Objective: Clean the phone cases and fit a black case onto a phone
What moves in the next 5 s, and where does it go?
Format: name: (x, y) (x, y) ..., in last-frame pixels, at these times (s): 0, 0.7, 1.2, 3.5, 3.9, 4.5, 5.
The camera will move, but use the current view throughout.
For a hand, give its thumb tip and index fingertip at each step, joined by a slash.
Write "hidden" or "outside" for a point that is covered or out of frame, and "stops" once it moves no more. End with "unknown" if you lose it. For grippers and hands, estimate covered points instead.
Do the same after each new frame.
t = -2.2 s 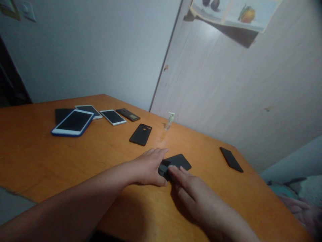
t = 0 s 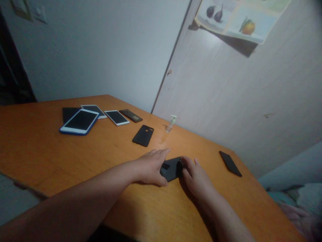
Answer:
small white cleaning wipe: (180, 161) (181, 159) (184, 161) (187, 159) (186, 158) (182, 164) (175, 164)
black smartphone with glossy screen: (173, 169) (173, 168) (173, 168) (180, 170) (180, 170) (174, 170) (173, 169)
left hand: (166, 185)/(170, 149) (165, 183)/(171, 154) (165, 186)/(171, 155) (178, 207)/(172, 200) (158, 184)/(153, 160) (164, 180)/(161, 155) (164, 180)/(161, 155)
right hand: (185, 169)/(180, 159) (186, 167)/(183, 155) (186, 164)/(183, 156) (187, 161)/(187, 161) (188, 157)/(185, 162) (184, 167)/(180, 168) (177, 173)/(174, 162)

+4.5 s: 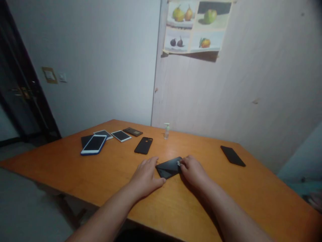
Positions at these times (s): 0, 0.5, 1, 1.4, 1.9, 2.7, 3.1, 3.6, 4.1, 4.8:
small white cleaning wipe: (179, 163) (172, 164) (160, 166) (159, 166) (159, 167) (165, 164) (175, 163) (167, 165) (162, 173) (177, 168)
left hand: (163, 179)/(159, 158) (163, 179)/(158, 158) (164, 179)/(156, 155) (163, 179)/(154, 152) (164, 180)/(155, 153) (164, 179)/(156, 154) (164, 180)/(156, 154) (163, 178)/(157, 155) (161, 178)/(159, 159) (162, 179)/(160, 161)
right hand: (181, 166)/(178, 167) (174, 171)/(172, 163) (165, 171)/(163, 164) (164, 170)/(161, 164) (166, 171)/(164, 164) (167, 169)/(166, 162) (174, 164)/(174, 158) (170, 171)/(168, 164) (170, 180)/(166, 172) (179, 177)/(176, 169)

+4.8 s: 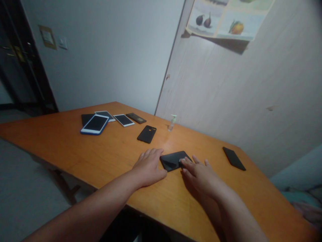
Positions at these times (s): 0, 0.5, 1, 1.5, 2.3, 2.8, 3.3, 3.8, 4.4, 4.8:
small white cleaning wipe: (181, 162) (180, 163) (176, 165) (170, 169) (182, 162) (180, 163) (166, 163) (161, 158) (162, 158) (169, 157)
left hand: (164, 171)/(164, 153) (166, 171)/(164, 153) (165, 171)/(164, 153) (165, 170)/(164, 153) (164, 171)/(164, 153) (164, 171)/(164, 153) (165, 170)/(163, 151) (165, 170)/(160, 146) stops
right hand: (182, 172)/(178, 163) (184, 171)/(178, 165) (182, 172)/(176, 166) (178, 175)/(170, 168) (182, 168)/(179, 164) (182, 168)/(177, 165) (169, 169)/(164, 163) (165, 165)/(160, 159) (164, 165)/(160, 158) (170, 162)/(169, 155)

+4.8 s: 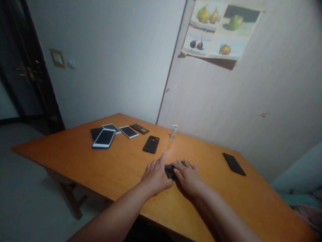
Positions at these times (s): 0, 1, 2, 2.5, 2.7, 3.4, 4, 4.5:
small white cleaning wipe: (173, 166) (166, 167) (186, 163) (173, 171) (183, 168) (179, 174) (168, 170) (170, 172)
right hand: (175, 171)/(173, 164) (171, 172)/(168, 165) (184, 171)/(184, 164) (177, 177)/(174, 170) (184, 175)/(182, 169) (182, 182)/(180, 173) (169, 177)/(166, 170) (171, 178)/(168, 172)

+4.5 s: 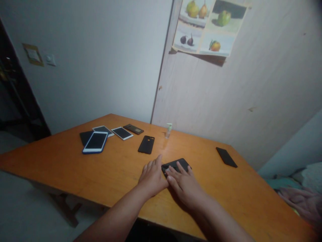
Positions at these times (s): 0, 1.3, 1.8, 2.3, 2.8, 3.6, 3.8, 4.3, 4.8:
small white cleaning wipe: (167, 171) (172, 165) (175, 165) (180, 168) (183, 170) (180, 162) (183, 165) (181, 162) (183, 162)
left hand: (168, 178)/(161, 156) (170, 180)/(168, 168) stops
right hand: (168, 178)/(165, 172) (174, 169)/(172, 164) (177, 169)/(175, 164) (181, 172)/(179, 167) (185, 175)/(182, 168) (181, 165)/(179, 159) (185, 172)/(183, 165) (182, 164)/(180, 159) (184, 166)/(182, 160)

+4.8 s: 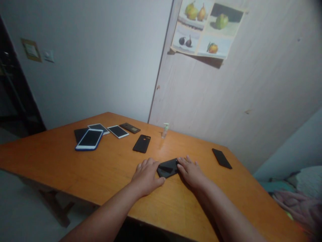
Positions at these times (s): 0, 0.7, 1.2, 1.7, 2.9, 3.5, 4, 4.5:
small white cleaning wipe: (178, 162) (173, 171) (167, 174) (162, 173) (162, 163) (174, 162) (163, 165) hidden
left hand: (163, 179)/(162, 166) (164, 179)/(162, 167) (163, 179)/(161, 167) (162, 179)/(158, 159) stops
right hand: (178, 166)/(177, 160) (174, 181)/(173, 170) (170, 182)/(169, 172) (165, 180)/(164, 173) (162, 167)/(160, 163) (173, 163)/(174, 159) (166, 169)/(164, 163) unknown

